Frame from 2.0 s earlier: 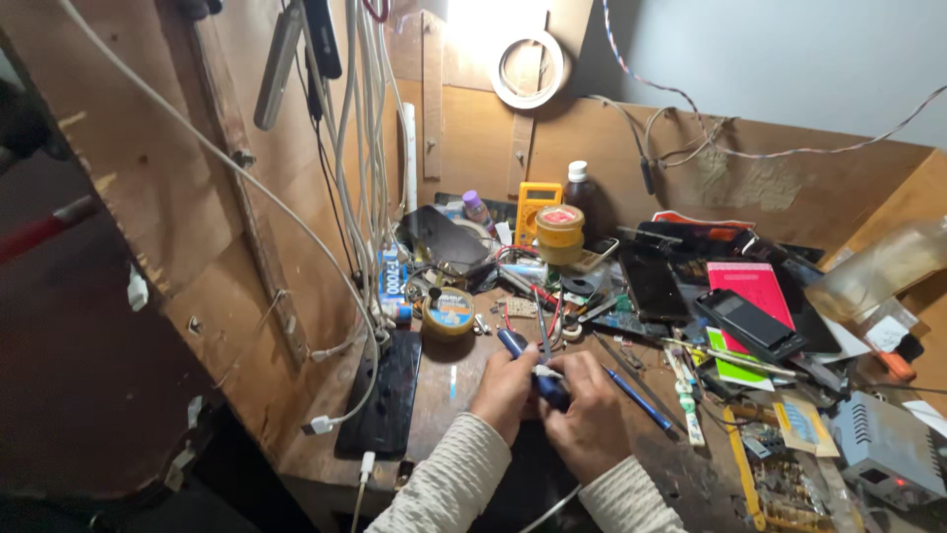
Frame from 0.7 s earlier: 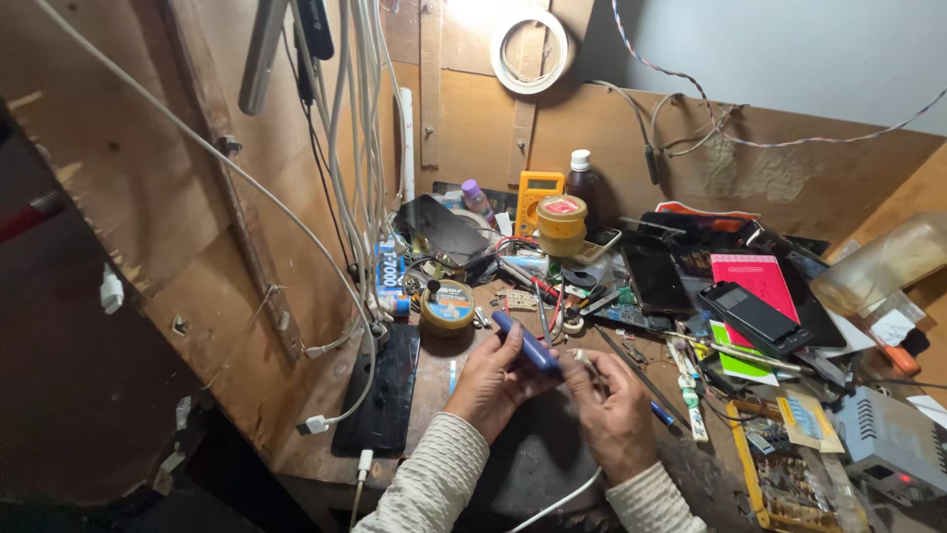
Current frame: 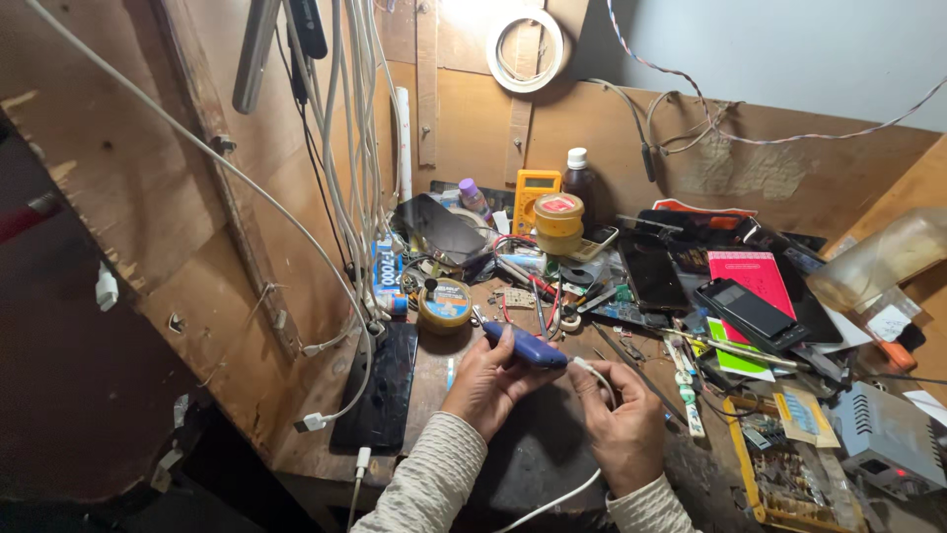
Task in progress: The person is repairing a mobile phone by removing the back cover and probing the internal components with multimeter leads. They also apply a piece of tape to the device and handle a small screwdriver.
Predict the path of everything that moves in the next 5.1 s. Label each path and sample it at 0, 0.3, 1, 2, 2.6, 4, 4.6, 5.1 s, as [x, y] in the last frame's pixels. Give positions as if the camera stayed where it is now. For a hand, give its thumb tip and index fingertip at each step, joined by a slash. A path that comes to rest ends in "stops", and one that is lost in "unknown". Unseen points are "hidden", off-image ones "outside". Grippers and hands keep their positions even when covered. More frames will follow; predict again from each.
blue phone back cover: [527, 345] [527, 341] [535, 343] [538, 343] [538, 337] [619, 338] stops
left hand: [505, 327]/[518, 331] [519, 329]/[520, 327] [537, 339]/[513, 305] [549, 356]/[524, 308] [546, 361]/[516, 310] [537, 341]/[523, 315] [541, 340]/[508, 305] [538, 342]/[494, 305]
right hand: [574, 370]/[577, 368] [572, 363]/[568, 354] [576, 400]/[563, 369] [571, 384]/[561, 347] [564, 372]/[557, 369] [588, 374]/[579, 368] [579, 379]/[571, 380] [588, 375]/[579, 379]

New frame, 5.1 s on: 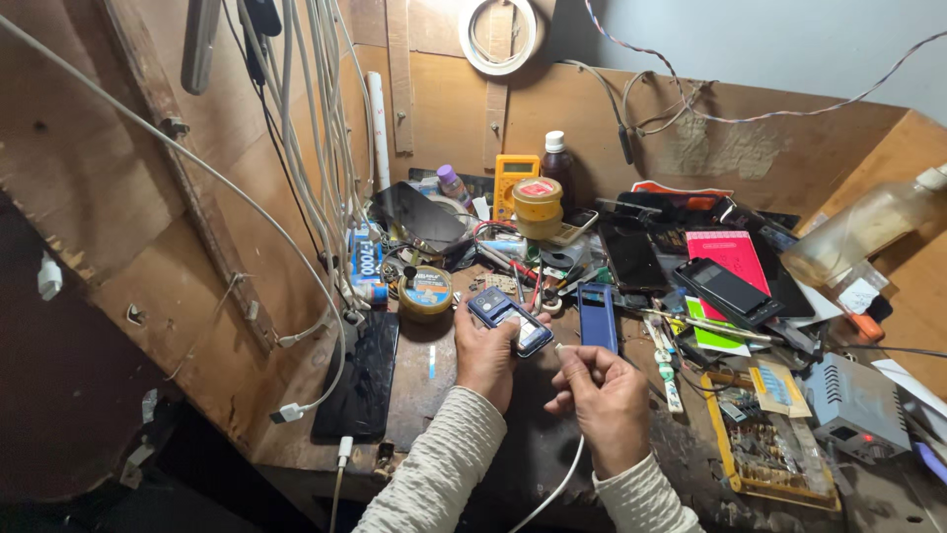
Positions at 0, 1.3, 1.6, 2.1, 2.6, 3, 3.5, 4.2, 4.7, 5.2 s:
blue keypad phone: [509, 321] [512, 322] [502, 334] [495, 324] [504, 346] stops
white charging cable: [573, 468] [570, 487] [565, 491] [533, 420] stops
amber jar with red label: [537, 198] [537, 198] [537, 198] [537, 198] [537, 198] [537, 198] [537, 198] [542, 186] [594, 167] [677, 207]
round tin with yellow lid: [539, 225] [539, 225] [539, 225] [539, 225] [539, 225] [539, 225] [539, 225] [540, 211] [591, 197] [680, 234]
left hand: [517, 322]/[474, 288] [519, 324]/[484, 283] [510, 336]/[477, 297] [507, 344]/[476, 312] [481, 273]/[485, 258] [488, 277]/[493, 263] [434, 221]/[432, 193] [504, 237]/[497, 228] [497, 239]/[494, 233] [515, 245]/[483, 239]
right hand: [566, 352]/[558, 357] [545, 360]/[545, 362] [536, 372]/[544, 372] [541, 351]/[549, 354] [521, 314]/[541, 320] [525, 314]/[541, 320] [431, 248]/[440, 257] [519, 222]/[572, 155] [572, 198]/[605, 164] [646, 233]/[707, 196]

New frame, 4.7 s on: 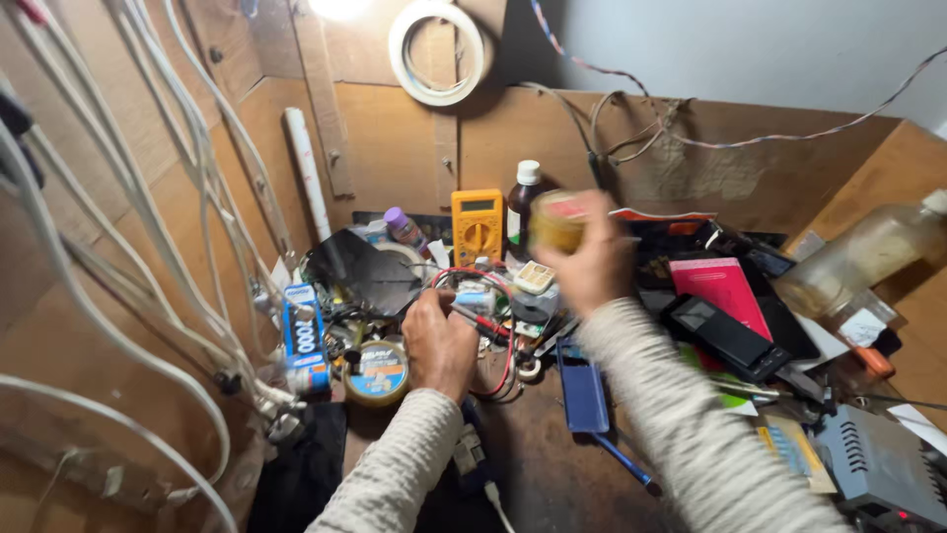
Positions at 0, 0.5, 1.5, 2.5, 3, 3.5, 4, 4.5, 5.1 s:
red multimeter probe: [481, 320] [494, 329] [476, 313] [522, 345] [541, 395] [559, 395] [548, 372] stops
black multimeter probe: hidden [412, 312] [448, 290] [500, 314] [526, 361] [550, 377] [534, 362] stops
amber jar with red label: [562, 219] [663, 246] [622, 285] [575, 295] stops
round tin with yellow lid: [562, 247] [667, 271] [673, 270] [663, 272] stops
left hand: [454, 309]/[450, 299] [477, 310]/[439, 305] [473, 295]/[464, 302] [523, 312]/[519, 312] [533, 376]/[526, 375] [470, 344]/[482, 334] [476, 285]/[480, 282] [480, 258]/[476, 254] [481, 243]/[474, 242]
right hand: [539, 251]/[575, 210] [629, 272]/[694, 226] [607, 289]/[645, 253] [591, 292]/[601, 273] [534, 409]/[529, 404] [541, 408]/[550, 418] [536, 395]/[552, 404] [536, 394]/[545, 388] [531, 392]/[540, 390]

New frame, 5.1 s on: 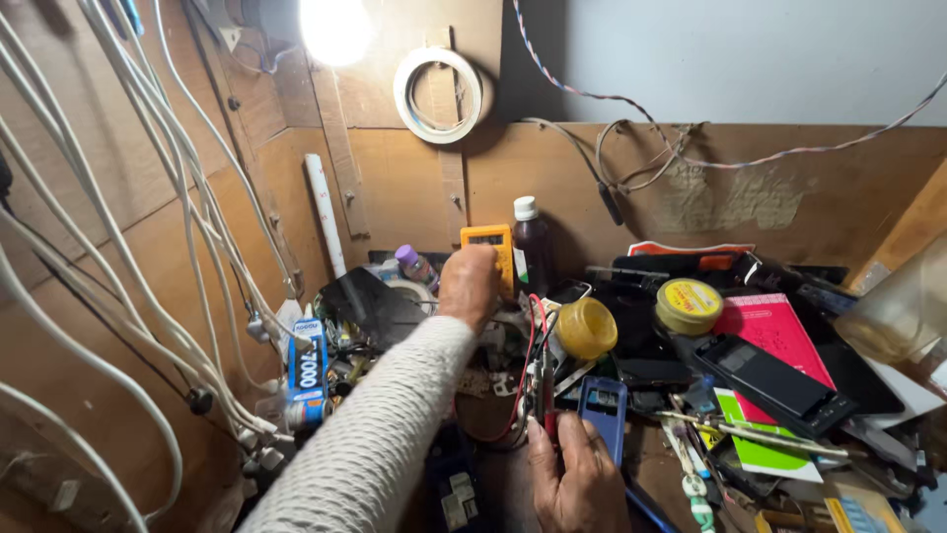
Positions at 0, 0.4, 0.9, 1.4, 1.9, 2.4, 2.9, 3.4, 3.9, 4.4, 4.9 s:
red multimeter probe: [549, 404] [548, 407] [547, 405] [550, 397] [524, 431] [494, 442] [519, 433] [522, 457] [527, 445] stops
black multimeter probe: [537, 395] [536, 395] [536, 394] [537, 390] [389, 439] [399, 456] [392, 476] [393, 476] [401, 467] [402, 468] [404, 475]
left hand: [496, 271]/[488, 269] [496, 264]/[481, 268] [498, 265]/[482, 267] [506, 342]/[503, 346] [407, 426]/[410, 421] [414, 469]/[405, 468] [421, 497]/[411, 479] [424, 496]/[411, 479] [431, 490]/[416, 470] [438, 495]/[417, 477] [436, 505]/[421, 478]
right hand: [533, 426]/[544, 425] [533, 423]/[546, 428] [534, 426]/[548, 433] [537, 427]/[552, 430] [511, 453]/[495, 461] [488, 471]/[474, 461] [512, 459]/[500, 466] [505, 471]/[505, 461] [501, 467]/[503, 462] [493, 472]/[497, 471] [493, 474]/[495, 475]

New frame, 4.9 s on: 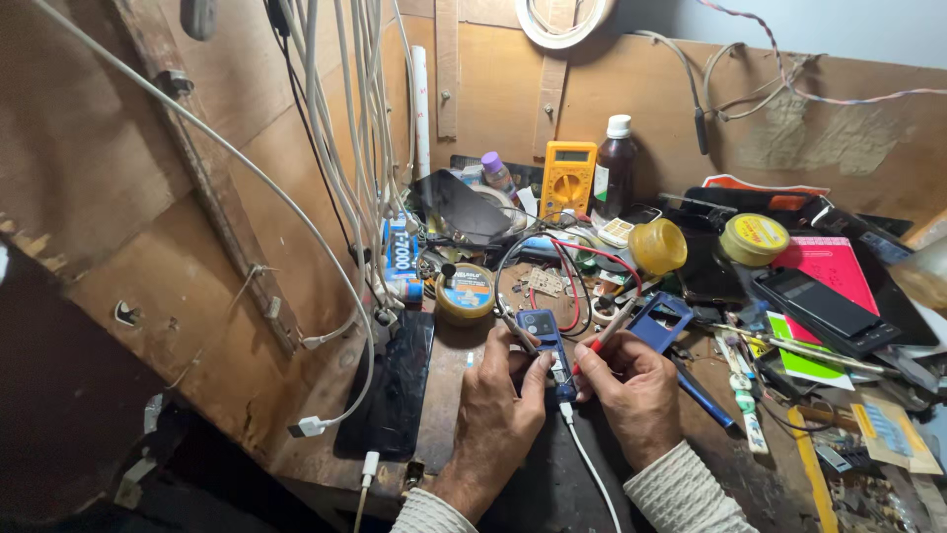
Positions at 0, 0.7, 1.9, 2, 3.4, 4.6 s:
black multimeter probe: [519, 335] [519, 338] [521, 340] [520, 340] [594, 310] [591, 328]
left hand: [547, 359]/[533, 339] [549, 365]/[527, 339] [548, 367]/[534, 343] [547, 367]/[534, 345] [585, 197]/[575, 194] [612, 333]/[600, 314]

